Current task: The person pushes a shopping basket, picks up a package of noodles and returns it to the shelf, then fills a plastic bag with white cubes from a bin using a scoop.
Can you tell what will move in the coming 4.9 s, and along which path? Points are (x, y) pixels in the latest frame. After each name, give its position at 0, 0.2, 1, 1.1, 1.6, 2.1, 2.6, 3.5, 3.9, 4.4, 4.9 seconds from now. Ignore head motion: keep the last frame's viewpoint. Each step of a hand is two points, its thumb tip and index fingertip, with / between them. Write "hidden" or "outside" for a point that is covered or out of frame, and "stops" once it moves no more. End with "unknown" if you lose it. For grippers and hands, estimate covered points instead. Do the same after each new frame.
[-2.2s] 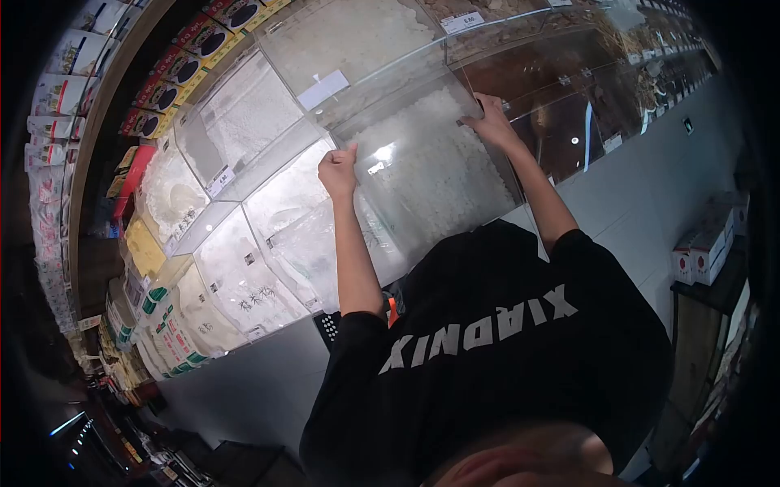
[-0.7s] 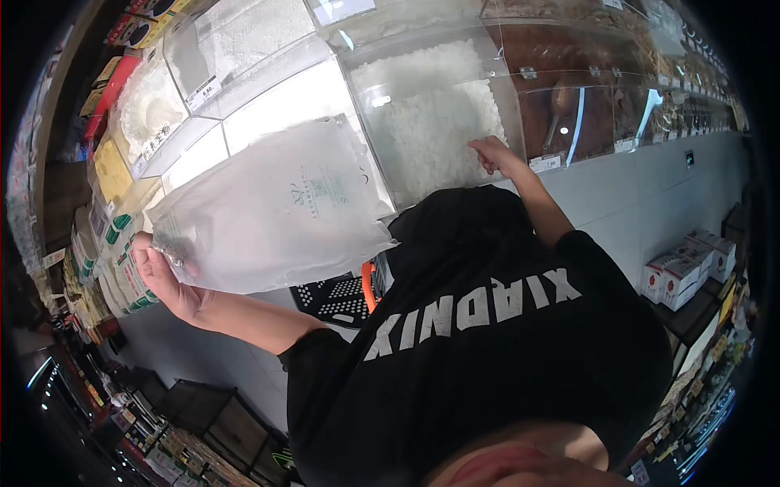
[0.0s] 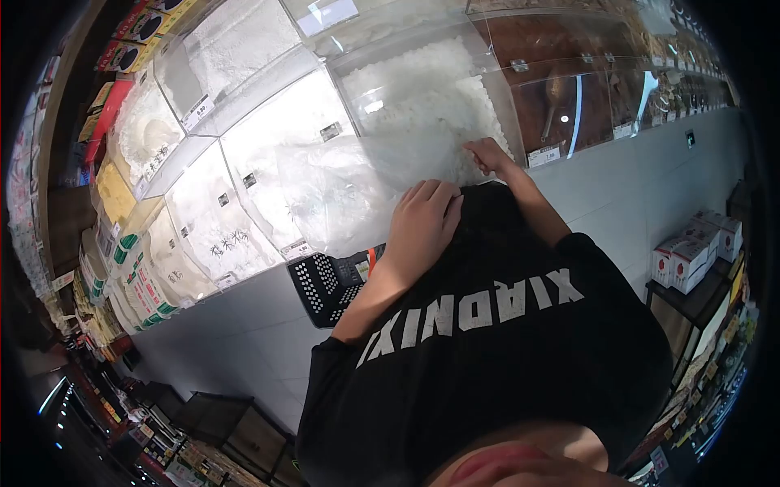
clear plastic bag: (353, 183) (331, 189) (347, 189) (346, 187) (344, 184) (346, 179) (351, 175) (362, 176) (392, 158) (448, 136) (469, 139)
translucent plastic scoop: (451, 134) (448, 136) (447, 137) (446, 136) (450, 131) (465, 120) (471, 122) (454, 143) hidden hidden hidden
left hand: (456, 199)/(453, 195) (435, 170)/(429, 162) (436, 155)/(421, 158) (437, 152)/(421, 148) (411, 143)/(407, 145) (394, 140)/(390, 144) (404, 123)/(398, 129) (436, 141)/(428, 145) (474, 151)/(467, 151) (538, 164)/(535, 162) (537, 177)/(534, 176)
right hand: (464, 145)/(475, 157) (463, 144)/(473, 157) (459, 146)/(471, 161) (459, 146)/(471, 160) (461, 142)/(470, 158) (485, 144)/(488, 171) (494, 144)/(502, 175) (476, 149)/(495, 171) (476, 151)/(498, 171) (523, 178)/(528, 182) (525, 179)/(532, 185)

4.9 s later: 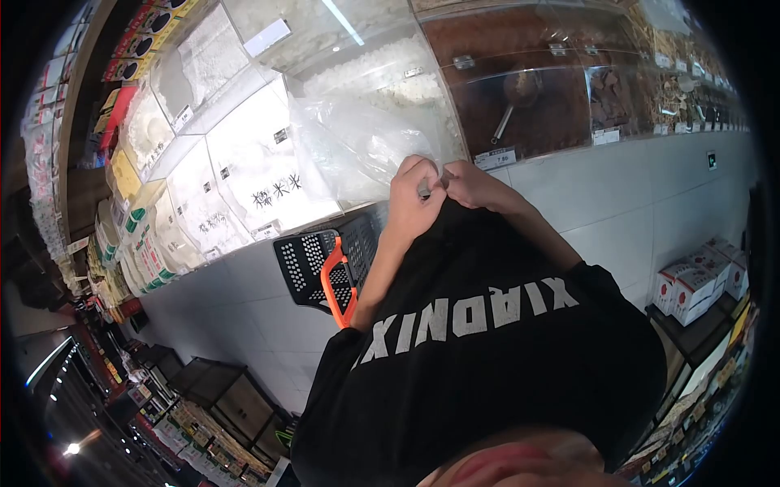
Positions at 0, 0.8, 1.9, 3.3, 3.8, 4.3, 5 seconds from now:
clear plastic bag: (366, 146) (355, 153) (336, 184) (284, 198) (282, 194) (297, 178) (284, 148)
translucent plastic scoop: hidden hidden (361, 178) (309, 191) (352, 111) (379, 135) (411, 130)
left hand: (436, 184)/(429, 183) (426, 154)/(420, 151) (256, 221)/(265, 223) (254, 180)/(254, 179) (252, 187)/(254, 188) (265, 184)/(264, 182) (275, 175)/(256, 136)
right hand: (438, 184)/(447, 191) (432, 173)/(448, 186) (375, 179)/(387, 169) (323, 197)/(329, 179) (380, 122)/(393, 86) (403, 127)/(420, 119) (423, 149)/(438, 151)

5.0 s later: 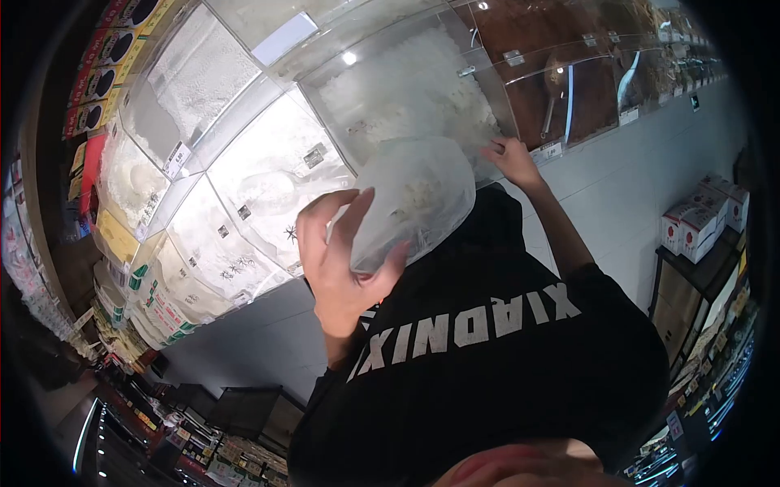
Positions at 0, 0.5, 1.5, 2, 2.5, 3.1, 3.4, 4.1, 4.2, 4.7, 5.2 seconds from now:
clear plastic bag: (412, 201) (416, 216) (418, 223) (404, 212) (390, 235) (395, 231) (387, 236) (379, 232) (383, 229) (393, 216) (404, 215)
translucent plastic scoop: (466, 134) (428, 139) (463, 147) (436, 128) (413, 210) (424, 214) (420, 216) (408, 224) (415, 223) (488, 141) (484, 152)
left hand: (394, 234)/(369, 189) (490, 261)/(486, 254) (357, 212)/(361, 223) (329, 205)/(341, 205) (315, 212)/(328, 202) (332, 206)/(344, 194) (328, 211)/(343, 202) (323, 220)/(337, 212) (323, 218)/(335, 209) (309, 207)/(323, 201) (313, 201)/(327, 196)
right hand: (485, 154)/(496, 153) (445, 145)/(455, 145) (499, 178)/(493, 187) (523, 186)/(503, 197) (503, 234)/(494, 236) (489, 235)/(495, 237) (466, 232)/(496, 223) (455, 234)/(464, 213) (473, 234)/(479, 213) (550, 167)/(549, 176) (513, 164)/(518, 174)

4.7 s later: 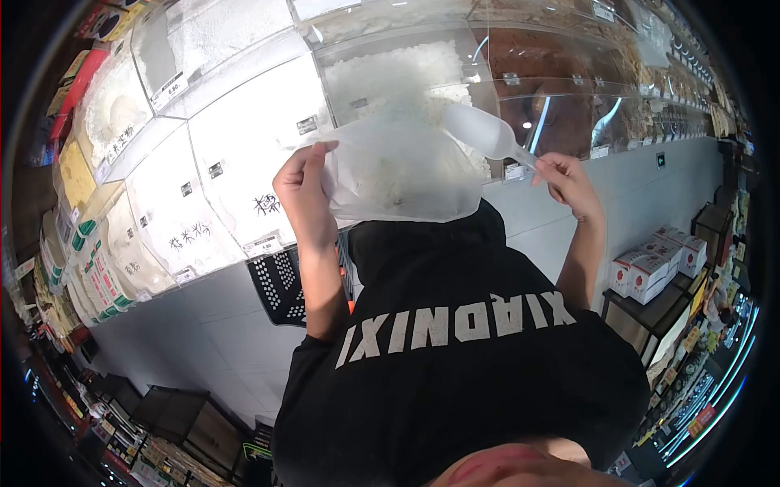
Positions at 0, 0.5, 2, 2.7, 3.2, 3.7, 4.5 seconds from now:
translucent plastic scoop: (485, 134) (471, 154) hidden (467, 129) (457, 150) (441, 176) (468, 144)
left hand: (316, 144)/(330, 143) (322, 138)/(336, 138) (306, 158)/(327, 151) (344, 139)/(338, 135) (340, 150)/(340, 157) (344, 149)/(346, 159) (352, 150)/(352, 157)
right hand: (539, 163)/(536, 173) (497, 168)/(498, 180) (445, 129)/(442, 147) (507, 160)/(498, 179) (516, 174)/(510, 192) (488, 193)/(494, 175) (496, 159)/(496, 176)

